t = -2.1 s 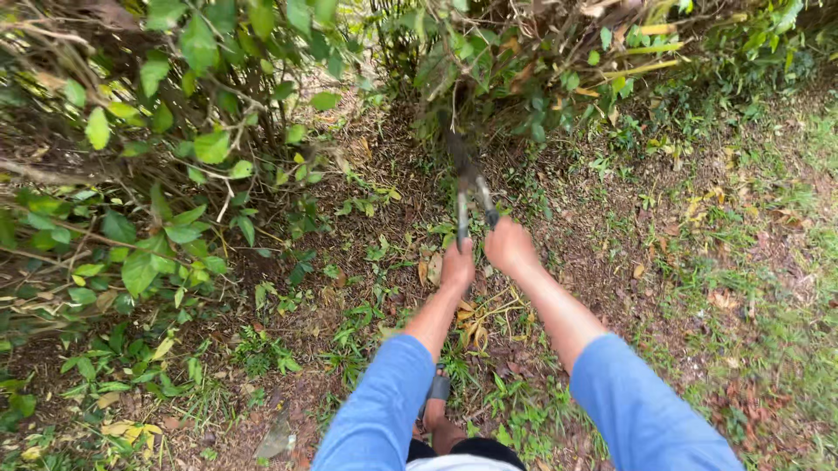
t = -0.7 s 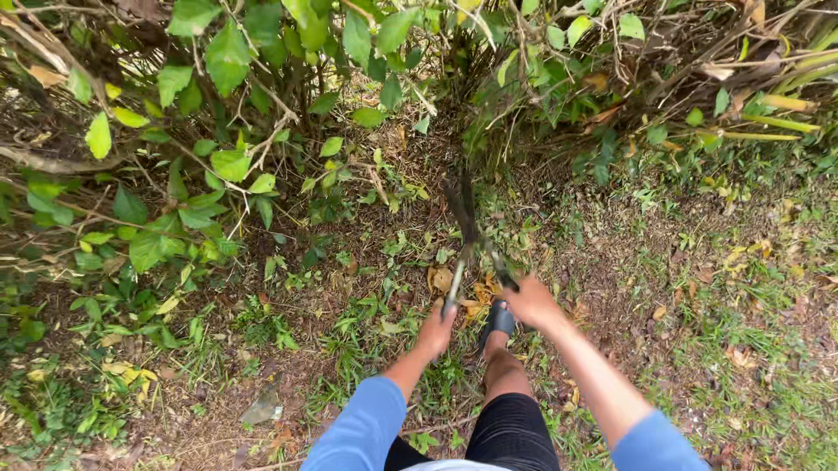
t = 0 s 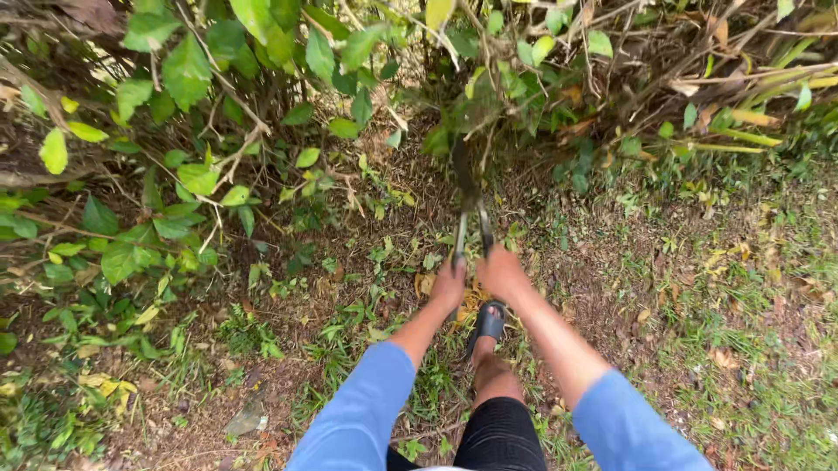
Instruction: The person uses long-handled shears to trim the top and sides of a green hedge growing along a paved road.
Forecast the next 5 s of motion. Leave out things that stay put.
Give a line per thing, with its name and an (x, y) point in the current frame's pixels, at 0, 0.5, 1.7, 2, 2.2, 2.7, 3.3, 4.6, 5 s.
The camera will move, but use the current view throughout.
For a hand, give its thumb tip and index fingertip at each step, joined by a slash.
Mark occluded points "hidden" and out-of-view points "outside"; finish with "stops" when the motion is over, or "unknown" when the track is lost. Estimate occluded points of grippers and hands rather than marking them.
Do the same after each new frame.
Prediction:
long-handled hedge shears: (470, 195) (404, 347) (326, 264) (329, 321) (348, 355) (318, 247) (339, 324) (313, 333) (310, 305)
left hand: (461, 263)/(456, 264) (363, 426)/(354, 430) (325, 345)/(308, 349) (321, 404)/(316, 404) (331, 435)/(327, 437) (329, 334)/(330, 340) (327, 408)/(319, 406) (307, 395)/(307, 401) (308, 388)/(309, 388)
right hand: (476, 265)/(491, 262) (471, 407)/(481, 413) (372, 343)/(375, 350) (386, 376)/(388, 369) (414, 390)/(417, 377) (369, 308)/(372, 312) (399, 357)/(407, 345) (358, 348)/(365, 340) (371, 336)/(378, 320)

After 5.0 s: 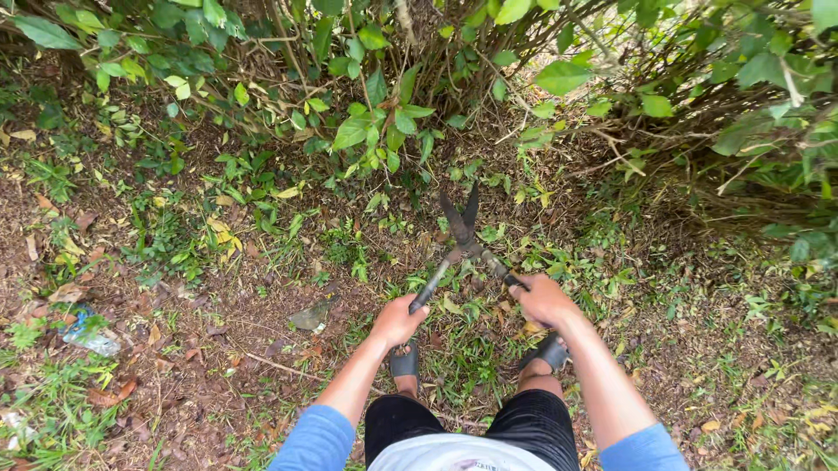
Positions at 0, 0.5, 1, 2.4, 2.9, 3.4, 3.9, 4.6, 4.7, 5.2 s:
long-handled hedge shears: (465, 241) (470, 234) (532, 227) (542, 196) (524, 319) (468, 213) (435, 273) (420, 271) (412, 257) (413, 271)
left hand: (428, 311)/(424, 311) (456, 301)/(452, 306) (487, 311)/(480, 292) (530, 256)/(522, 260) (467, 387)/(458, 375) (461, 276)/(443, 279) (395, 359)/(392, 348) (388, 347)/(381, 337) (377, 342)/(369, 327) (383, 334)/(376, 329)
right hand: (516, 291)/(520, 282) (491, 293)/(501, 284) (572, 311)/(571, 289) (565, 250)/(573, 253) (576, 408)/(574, 402) (494, 274)/(496, 276) (486, 343)/(498, 332) (483, 332)/(490, 320) (480, 334)/(483, 321) (458, 324)/(465, 315)

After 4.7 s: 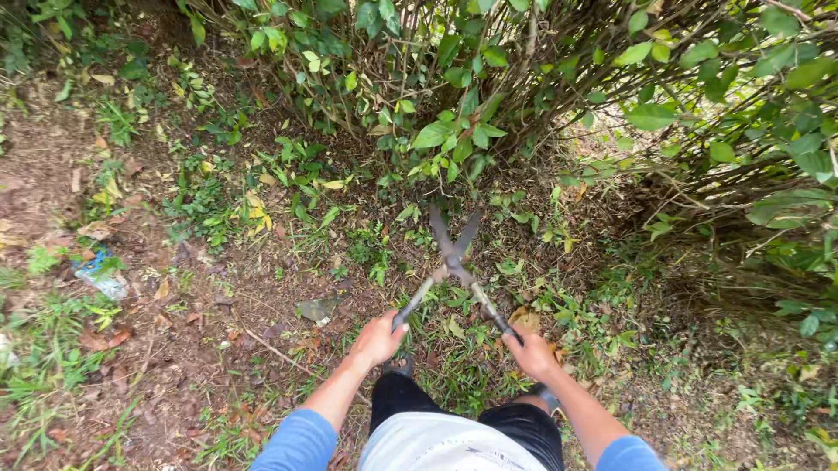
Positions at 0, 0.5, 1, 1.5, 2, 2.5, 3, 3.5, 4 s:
long-handled hedge shears: (453, 262) (445, 278) (447, 260) (447, 223) (441, 225) (456, 222) (462, 297) (579, 315) (627, 322)
left hand: (407, 331)/(398, 318) (405, 330)/(397, 325) (399, 347)/(398, 338) (398, 300)/(392, 295) (424, 307)/(416, 308) (423, 302)/(415, 302) (403, 366)/(397, 357) (479, 348)/(464, 350) (521, 361)/(505, 363)
right hand: (502, 346)/(504, 337) (478, 336)/(483, 331) (501, 333)/(502, 318) (516, 258)/(524, 250) (479, 311)/(490, 292) (510, 285)/(516, 271) (519, 391)/(520, 379) (588, 432)/(586, 433) (621, 441)/(627, 455)

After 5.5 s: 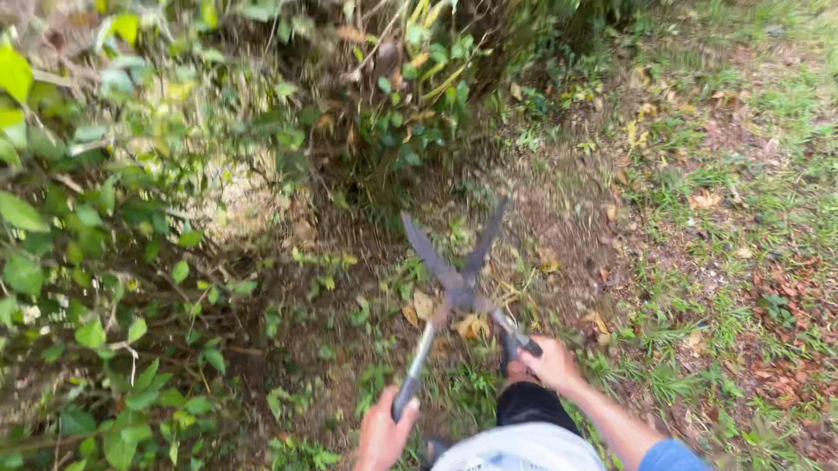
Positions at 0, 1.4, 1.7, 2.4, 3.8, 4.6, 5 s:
long-handled hedge shears: (461, 293) (402, 81) (350, 92) (357, 85) (492, 124) (473, 89) (505, 145)
left hand: (415, 405)/(406, 400) (399, 207)/(392, 219) (327, 266)/(323, 280) (324, 220)/(316, 232) (461, 207)/(445, 217) (474, 172)/(460, 181) (464, 203)/(447, 203)
right hand: (521, 354)/(529, 362) (458, 176)/(476, 196) (500, 124)/(505, 132) (456, 169)/(469, 175) (528, 205)/(537, 212) (492, 173)/(500, 181) (537, 202)/(546, 207)

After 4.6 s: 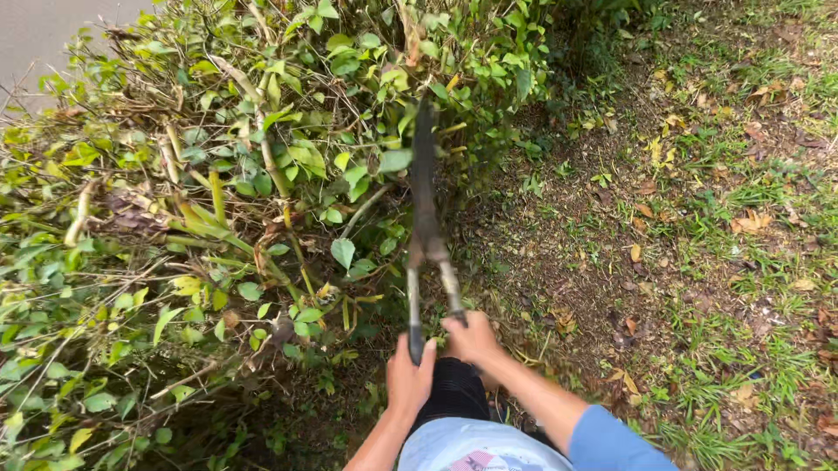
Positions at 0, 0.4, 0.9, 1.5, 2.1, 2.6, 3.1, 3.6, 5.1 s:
long-handled hedge shears: (427, 235) (477, 269) (492, 258) (507, 237) (552, 222) (541, 227) (608, 155) (614, 141) outside
left hand: (427, 349)/(417, 352) (428, 363)/(415, 353) (447, 338)/(437, 336) (459, 302)/(452, 303) (493, 274)/(489, 274) (533, 303)/(521, 309) (655, 208)/(648, 220) (662, 199)/(659, 217) (667, 37)/(659, 49)
right hand: (457, 323)/(465, 334) (519, 328)/(528, 338) (535, 319)/(542, 324) (558, 298)/(574, 304) (639, 270)/(648, 275) (629, 244)/(640, 241) (693, 151)/(704, 150) (679, 127)/(690, 131) (681, 15)/(678, 23)

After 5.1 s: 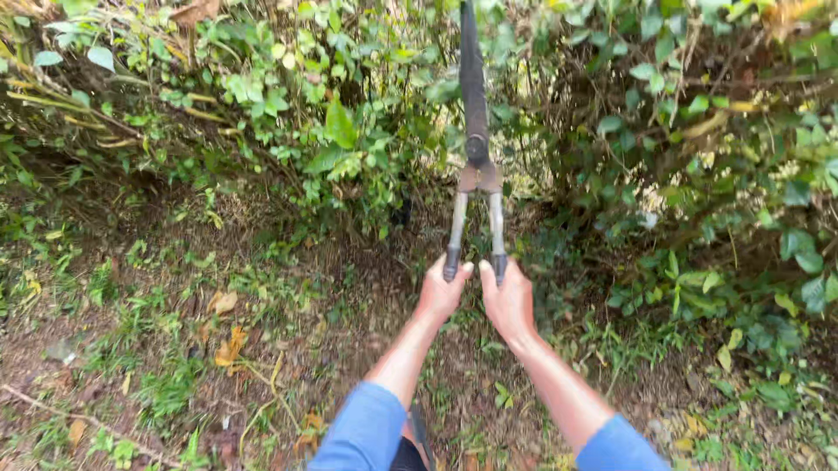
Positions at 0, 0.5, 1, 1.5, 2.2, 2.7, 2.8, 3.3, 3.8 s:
long-handled hedge shears: (477, 148) (481, 186) (479, 176) (482, 154) (556, 309) (566, 284) (568, 316) (579, 387) (532, 339)
left hand: (458, 272)/(452, 275) (446, 268)/(441, 265) (438, 277)/(429, 280) (421, 261)/(409, 272) (463, 375)/(453, 373) (492, 369)/(478, 369) (481, 387)/(471, 384) (480, 436)/(466, 429) (456, 412)/(444, 415)
right hand: (490, 274)/(495, 282) (481, 280)/(484, 287) (503, 287)/(511, 296) (517, 277)/(525, 292) (562, 418)/(562, 426) (561, 395)/(569, 413) (576, 434)/(579, 444) outside (577, 461)/outside

